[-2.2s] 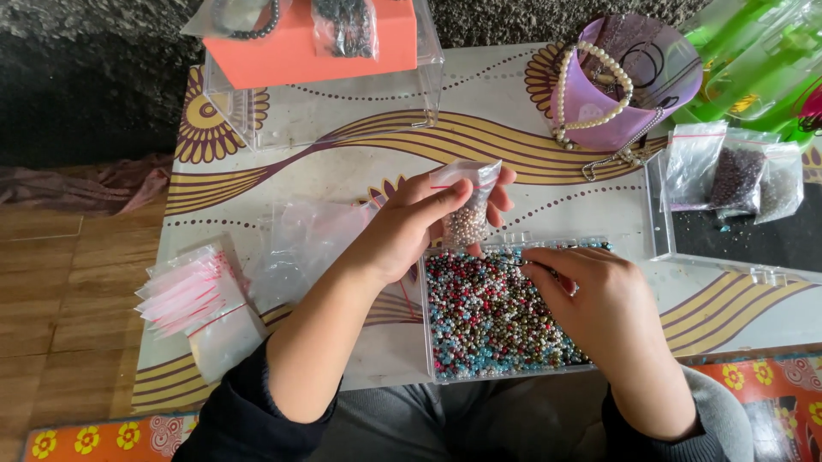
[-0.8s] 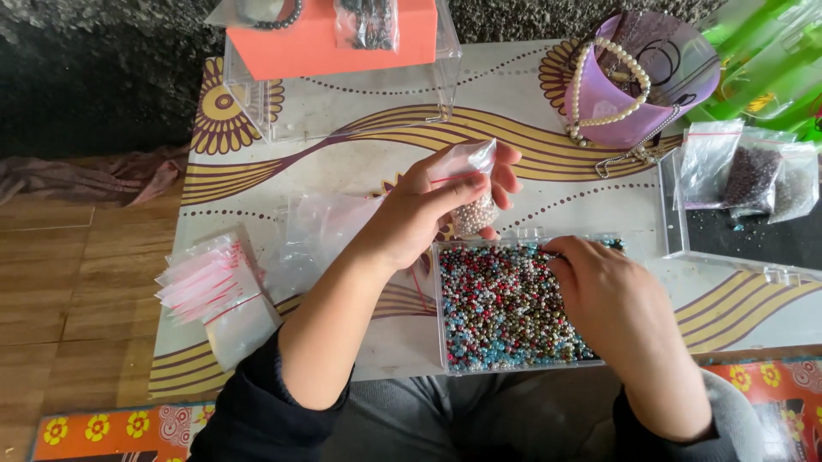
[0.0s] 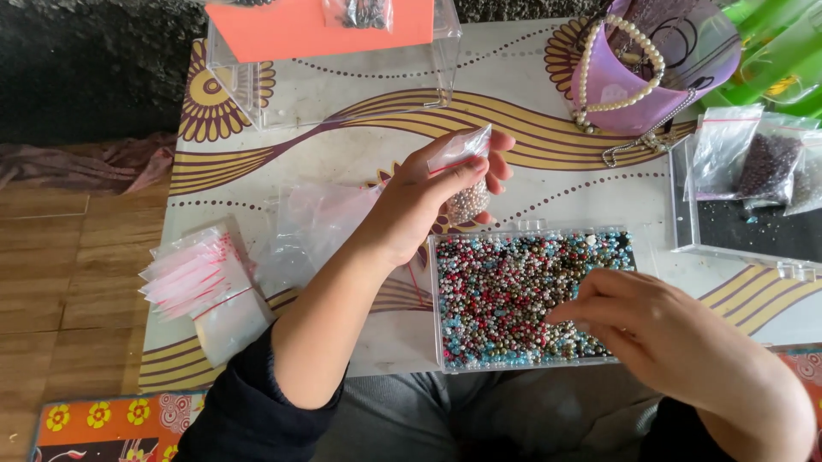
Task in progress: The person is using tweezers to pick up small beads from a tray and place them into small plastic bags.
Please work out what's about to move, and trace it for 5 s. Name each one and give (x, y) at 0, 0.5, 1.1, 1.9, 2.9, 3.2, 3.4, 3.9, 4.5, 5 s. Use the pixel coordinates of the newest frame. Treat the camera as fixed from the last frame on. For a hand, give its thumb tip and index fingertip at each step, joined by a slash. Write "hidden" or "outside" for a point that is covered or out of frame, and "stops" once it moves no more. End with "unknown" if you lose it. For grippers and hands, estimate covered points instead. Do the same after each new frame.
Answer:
small zip bag of gold beads: (464, 176) (475, 178) (495, 225) (501, 205) (521, 231) (513, 210) (512, 202) (513, 206) (515, 212) (515, 214)
left hand: (483, 167)/(506, 144) (498, 187)/(518, 157) (530, 266)/(511, 245) (530, 224)/(545, 199) (516, 286)/(556, 212) (513, 264)/(544, 179) (512, 254)/(540, 175) (514, 258)/(543, 179) (519, 267)/(549, 186) (521, 267)/(548, 190)
right hand: (591, 330)/(555, 326) (534, 301)/(536, 281) (534, 308)/(533, 295) (612, 268)/(607, 248) (628, 308)/(609, 290) (575, 262)/(556, 237) (498, 295)/(481, 274) (584, 313)/(553, 296) (573, 296)/(568, 285) (517, 346)/(507, 332)

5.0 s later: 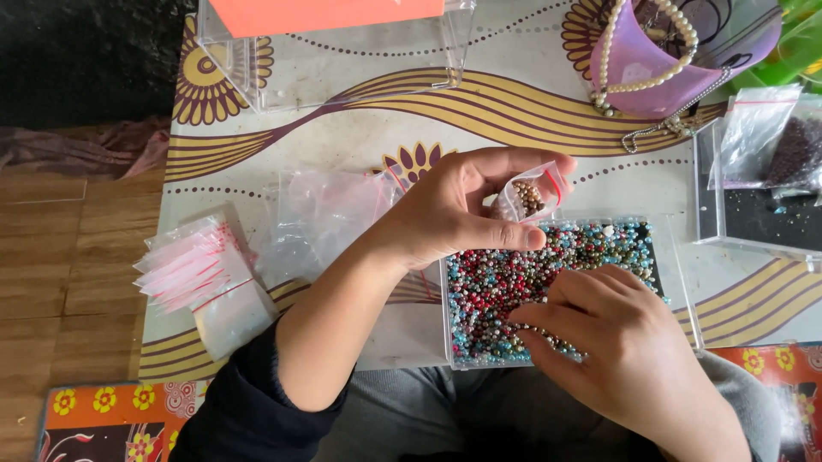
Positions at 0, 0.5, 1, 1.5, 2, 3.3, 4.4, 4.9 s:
small zip bag of gold beads: (529, 196) (528, 198) (536, 233) (535, 217) (533, 217) (526, 198) (526, 198) (534, 214)
black tweezers: hidden hidden (671, 297) (594, 307) hidden hidden hidden (613, 304)
left hand: (535, 252)/(566, 170) (535, 255)/(568, 171) (536, 288)/(580, 211) (532, 274)/(572, 194) (529, 274)/(573, 192) (532, 216)/(576, 170) (532, 224)/(576, 177) (536, 249)/(580, 198)
right hand: (528, 335)/(519, 320) (506, 317)/(502, 306) (645, 308)/(665, 280) (598, 312)/(589, 297) (553, 289)/(551, 285) (568, 294)/(553, 278) (570, 310)/(567, 303) (620, 316)/(611, 295)

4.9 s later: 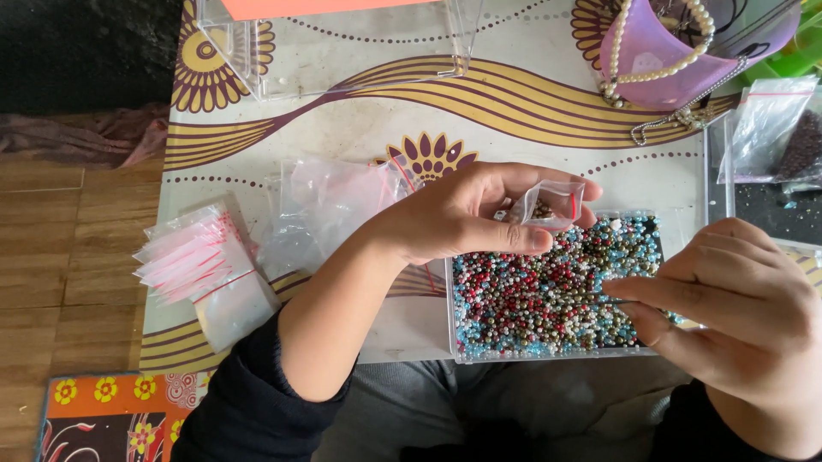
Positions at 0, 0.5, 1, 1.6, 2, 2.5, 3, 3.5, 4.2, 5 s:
small zip bag of gold beads: (543, 208) (545, 211) (543, 213) (545, 260) (541, 209) (539, 217) (541, 226) (541, 222) (543, 224) (542, 237)
black tweezers: (622, 300) hidden hidden (655, 288) (641, 301) (624, 317) (638, 325) hidden hidden (662, 313)
left hand: (546, 244)/(591, 192) (547, 256)/(592, 197) (548, 257)/(590, 200) (536, 311)/(594, 256) (538, 261)/(591, 188) (539, 276)/(586, 198) (534, 273)/(587, 214) (532, 268)/(586, 213) (533, 270)/(589, 214) (538, 285)/(588, 222)
right hand: (628, 313)/(620, 291) (546, 303)/(540, 291) (568, 307)/(563, 295) (645, 289)/(660, 271) (541, 304)/(529, 290) (600, 321)/(597, 296) (610, 334)/(603, 306) (560, 330)/(545, 316) (536, 315)/(529, 304) (645, 326)/(652, 289)

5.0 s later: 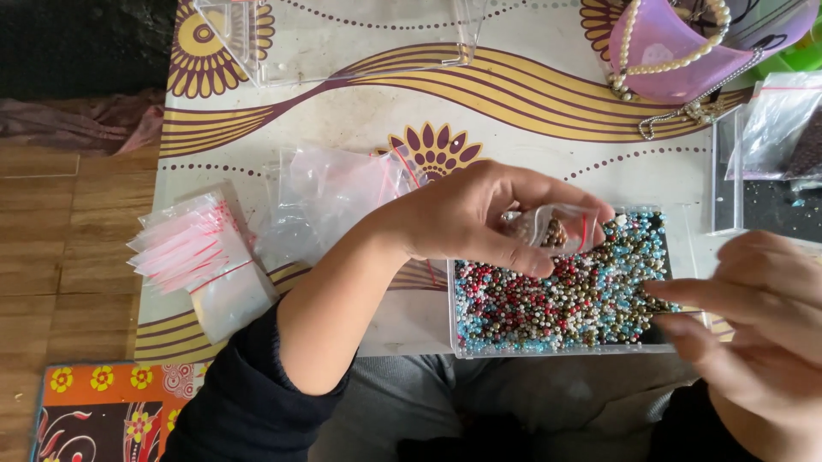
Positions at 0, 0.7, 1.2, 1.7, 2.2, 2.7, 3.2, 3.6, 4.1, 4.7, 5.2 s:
small zip bag of gold beads: (552, 230) (554, 211) (552, 212) (552, 242) (551, 203) (553, 207) (553, 207) (554, 210) (550, 247) (557, 211) (554, 198)
black tweezers: (673, 309) hidden hidden hidden hidden hidden hidden hidden (622, 265) hidden hidden
left hand: (548, 280)/(600, 215) (546, 262)/(598, 193) (547, 264)/(599, 195) (538, 293)/(598, 231) (549, 252)/(595, 189) (547, 251)/(596, 191) (548, 251)/(597, 192) (550, 255)/(597, 196) (538, 295)/(595, 240) (551, 256)/(599, 202) (555, 243)/(598, 187)
right hand: (656, 322)/(663, 285) (577, 316)/(567, 300) (550, 315)/(544, 301) (648, 276)/(674, 258) (564, 320)/(554, 306) (573, 285)/(567, 270) (565, 283)/(567, 270) (568, 284)/(560, 272) (629, 272)/(645, 255) (549, 280)/(553, 270) (591, 288)/(588, 275)

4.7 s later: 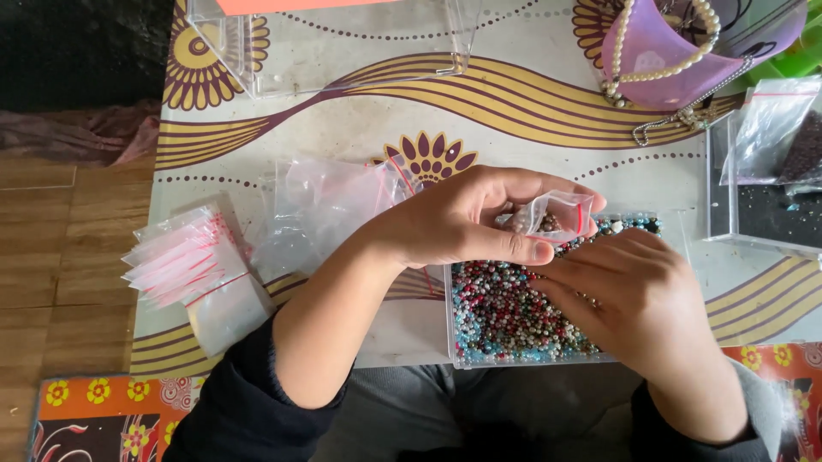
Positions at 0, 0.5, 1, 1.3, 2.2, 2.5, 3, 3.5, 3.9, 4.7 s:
small zip bag of gold beads: (550, 217) (546, 204) (547, 204) (547, 206) (551, 198) (549, 197) stops
left hand: (545, 262)/(591, 207) (548, 249)/(590, 192) (545, 250)/(589, 190) (546, 250)/(589, 191) (553, 235)/(594, 181) (551, 236)/(591, 184) (543, 232)/(584, 183) (543, 237)/(583, 183) (546, 239)/(584, 182) (546, 241)/(582, 190)
right hand: (544, 284)/(547, 275) (586, 291)/(583, 279) (523, 296)/(521, 283) (518, 300)/(516, 287) (595, 313)/(586, 291) (565, 297)/(558, 280) (542, 326)/(537, 310) (540, 306)/(535, 292) (550, 298)/(545, 286) (537, 310)/(533, 301)

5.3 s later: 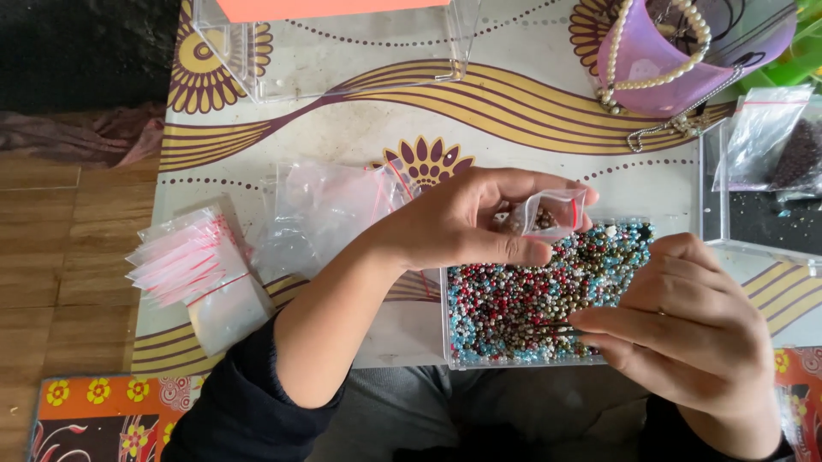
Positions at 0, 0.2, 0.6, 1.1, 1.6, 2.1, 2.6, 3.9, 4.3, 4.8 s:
small zip bag of gold beads: (542, 216) (546, 254) (551, 257) (522, 193) (406, 266) (400, 272) (399, 262) (396, 258) (396, 260) (400, 254)
black tweezers: (568, 331) (611, 327) (578, 292) (546, 258) hidden hidden hidden (480, 291) (551, 268) (576, 257)
left hand: (546, 260)/(587, 198) (540, 303)/(591, 251) (538, 298)/(591, 263) (514, 168)/(574, 159) (410, 262)/(413, 212) (454, 290)/(431, 222) (453, 280)/(432, 219) (451, 274)/(435, 221) stops
right hand: (578, 337)/(581, 316) (632, 326)/(643, 309) (651, 304)/(659, 277) (560, 272)/(554, 258) (526, 305)/(517, 301) (514, 329)/(494, 323) (490, 341)/(470, 329) (502, 297)/(482, 283) (558, 262)/(542, 256) (596, 252)/(582, 243)

